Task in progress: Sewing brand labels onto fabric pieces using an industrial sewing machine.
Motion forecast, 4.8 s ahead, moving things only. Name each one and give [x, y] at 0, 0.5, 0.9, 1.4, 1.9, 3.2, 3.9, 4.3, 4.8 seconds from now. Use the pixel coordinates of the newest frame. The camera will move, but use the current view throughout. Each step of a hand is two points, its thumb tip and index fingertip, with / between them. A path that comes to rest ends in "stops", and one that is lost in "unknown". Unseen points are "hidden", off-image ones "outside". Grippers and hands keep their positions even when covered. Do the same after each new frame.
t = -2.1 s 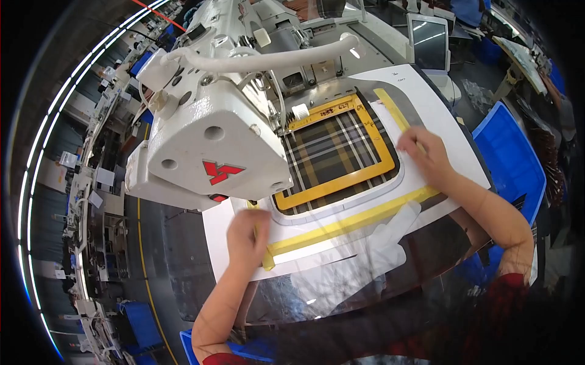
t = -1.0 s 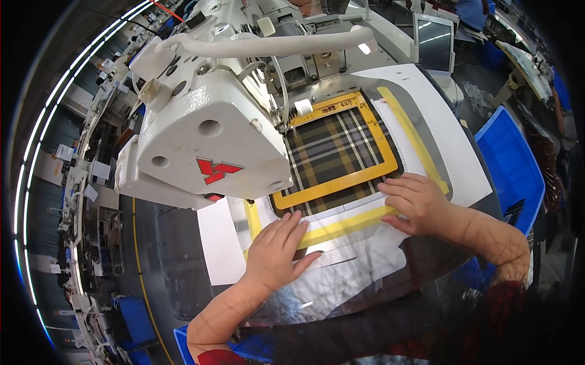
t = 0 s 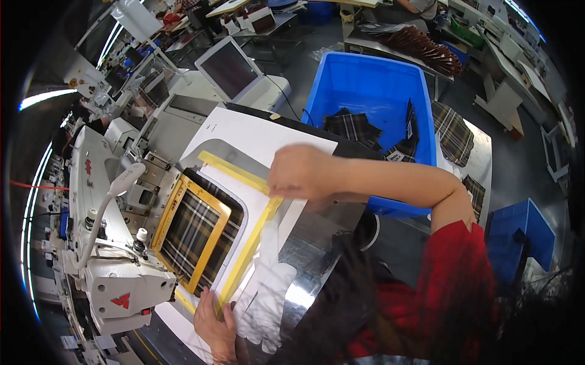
plaid pocket piece with brand label: hidden [395, 164] [400, 150] [246, 197] [221, 219] [206, 225] [209, 212] [211, 211] [212, 234]
left hand: [227, 306]/[211, 293] [225, 305]/[210, 293] [232, 305]/[216, 294] [243, 272]/[247, 245] [209, 301]/[213, 290] [194, 264]/[182, 252] [196, 259]/[187, 247] [199, 252]/[190, 239] [196, 262]/[185, 248]
right hand: [276, 191]/[277, 186] [395, 156]/[388, 143] [391, 127]/[390, 125] [273, 193]/[256, 174] [212, 192]/[213, 190] [221, 274]/[207, 273] [218, 265]/[208, 263] [218, 265]/[209, 263] [200, 250]/[188, 243]

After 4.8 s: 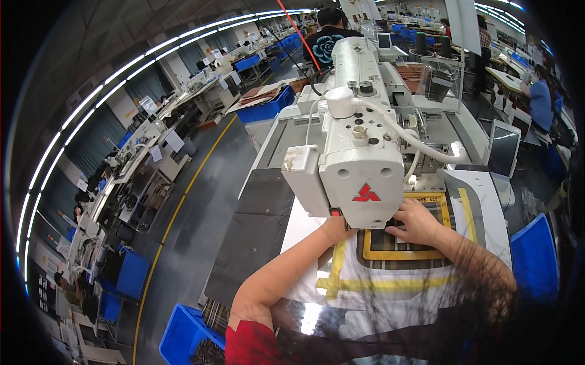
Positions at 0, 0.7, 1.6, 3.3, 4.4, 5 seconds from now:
plaid fabric panel: [402, 245] [402, 245] [403, 239] [407, 239] [403, 232] [403, 229]
left hand: [359, 225]/[368, 210] [356, 216]/[352, 208] [367, 248]/[382, 235] [400, 249]/[405, 228] [419, 251]/[422, 221] [417, 262]/[423, 240]
right hand: [389, 231]/[387, 216] [387, 236]/[383, 220] [430, 235]/[433, 216] [426, 237]/[431, 216] [434, 243]/[430, 226] [434, 264]/[431, 253]

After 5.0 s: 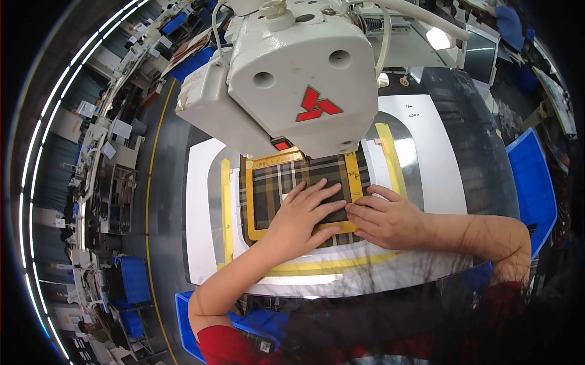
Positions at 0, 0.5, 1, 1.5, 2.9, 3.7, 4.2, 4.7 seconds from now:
plaid fabric panel: [302, 193] [301, 193] [305, 192] [306, 190] [296, 197] [304, 208] [302, 197] [299, 190]
plaid pocket piece with brand label: [300, 187] [297, 188] [303, 186] [309, 187] [300, 189] [297, 214] [296, 198] [296, 198]
pile of white backing strips: hidden hidden hidden hidden hidden [374, 293] [386, 285] [382, 285]
left hand: [335, 229]/[340, 199] [328, 220]/[324, 191] [270, 161]/[265, 155] [314, 206]/[308, 189] [332, 223]/[333, 202] [329, 225]/[323, 200] [363, 301]/[380, 264] [340, 290]/[357, 276]
right hand: [359, 232]/[354, 217] [360, 227]/[353, 213] [352, 218]/[346, 203] [353, 216]/[348, 205] [362, 215]/[350, 206] [359, 206]/[359, 199] [362, 194]/[363, 187] [364, 200]/[366, 190]

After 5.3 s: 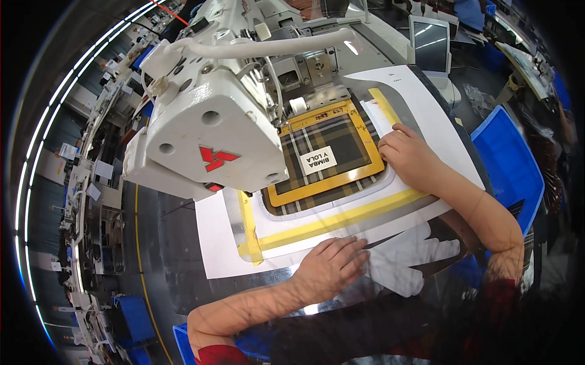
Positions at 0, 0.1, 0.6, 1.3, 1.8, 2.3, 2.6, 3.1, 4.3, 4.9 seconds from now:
plaid fabric panel: [322, 160] [322, 161] [351, 180] outside hidden hidden hidden hidden hidden hidden
plaid pocket piece with brand label: [320, 153] [320, 153] [343, 176] [188, 361] hidden hidden hidden hidden hidden hidden
white backing strip: hidden hidden hidden hidden [331, 233] [329, 227] [288, 200] [325, 183] [331, 180] [294, 189]
pile of white backing strips: [402, 257] [400, 261] [381, 270] [381, 270] [381, 270] [381, 270] [381, 270] [381, 270] [381, 270] [372, 275]
left hand: [358, 273]/[366, 253] [354, 276]/[362, 253] [324, 222]/[342, 198] outside [250, 292]/[231, 257] [329, 236]/[326, 231] [302, 239]/[296, 216] [316, 236]/[302, 200] [318, 238]/[312, 212] [331, 288]/[343, 267]
right hand: [389, 157]/[384, 155] [387, 155]/[384, 152] [420, 204]/[421, 198] [411, 230]/[409, 227] [369, 224]/[354, 216] [334, 243]/[333, 226] [307, 188]/[317, 182] [350, 172]/[364, 166] [350, 134]/[348, 127] [313, 187]/[315, 180]

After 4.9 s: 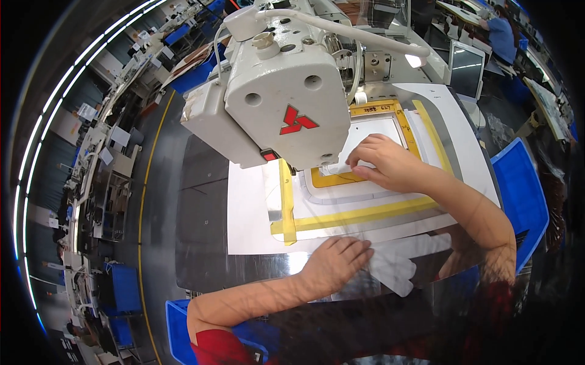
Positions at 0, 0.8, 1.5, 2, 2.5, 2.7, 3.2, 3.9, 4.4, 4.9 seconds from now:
white backing strip: [338, 169] [363, 165] stops
pile of white backing strips: [395, 260] [388, 247] [354, 252] [354, 252] [354, 252] [354, 252] [354, 252] [329, 268] [350, 269] [350, 269]
plaid fabric panel: [209, 301] [209, 301] [217, 297] [215, 296] [216, 295] [216, 295] [224, 296] [195, 263] [260, 224] [285, 213]
left hand: [354, 270]/[369, 250] [362, 237]/[362, 224] [227, 283]/[221, 289] [226, 280]/[229, 285] [225, 277]/[225, 276] [224, 277]/[225, 277] [196, 286]/[203, 296] [172, 225]/[183, 229] [266, 185]/[262, 168] unknown
right hand: [355, 171]/[356, 166] [394, 236]/[378, 218] [400, 225]/[387, 214] [396, 241]/[387, 232] [396, 241]/[385, 234] [395, 242]/[385, 234] [396, 243]/[383, 235] [378, 276]/[353, 264] [323, 222]/[301, 219] [340, 212]/[324, 200]

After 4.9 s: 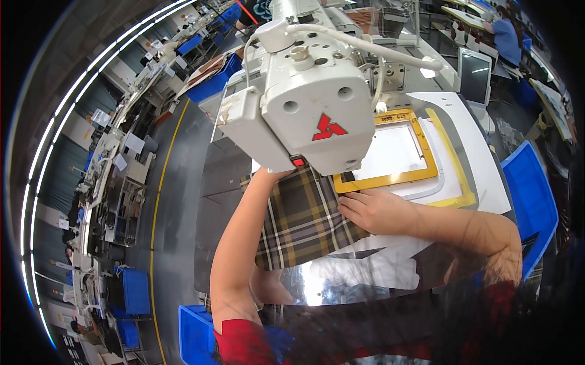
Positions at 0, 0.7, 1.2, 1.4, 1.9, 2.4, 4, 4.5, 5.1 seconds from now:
plaid fabric panel: [306, 217] [389, 180] [384, 160] [384, 159] [394, 152] [399, 153] [412, 165] stops
plaid pocket piece with brand label: hidden hidden hidden hidden hidden hidden [536, 196] [365, 161] [368, 163]
right hand: [361, 216]/[346, 205] [432, 142]/[431, 138] [411, 110]/[412, 108] [421, 109]/[421, 106] [424, 211]/[428, 203] [421, 214]/[428, 206] [547, 176]/[545, 167] [349, 144]/[350, 135] [347, 142]/[348, 134]

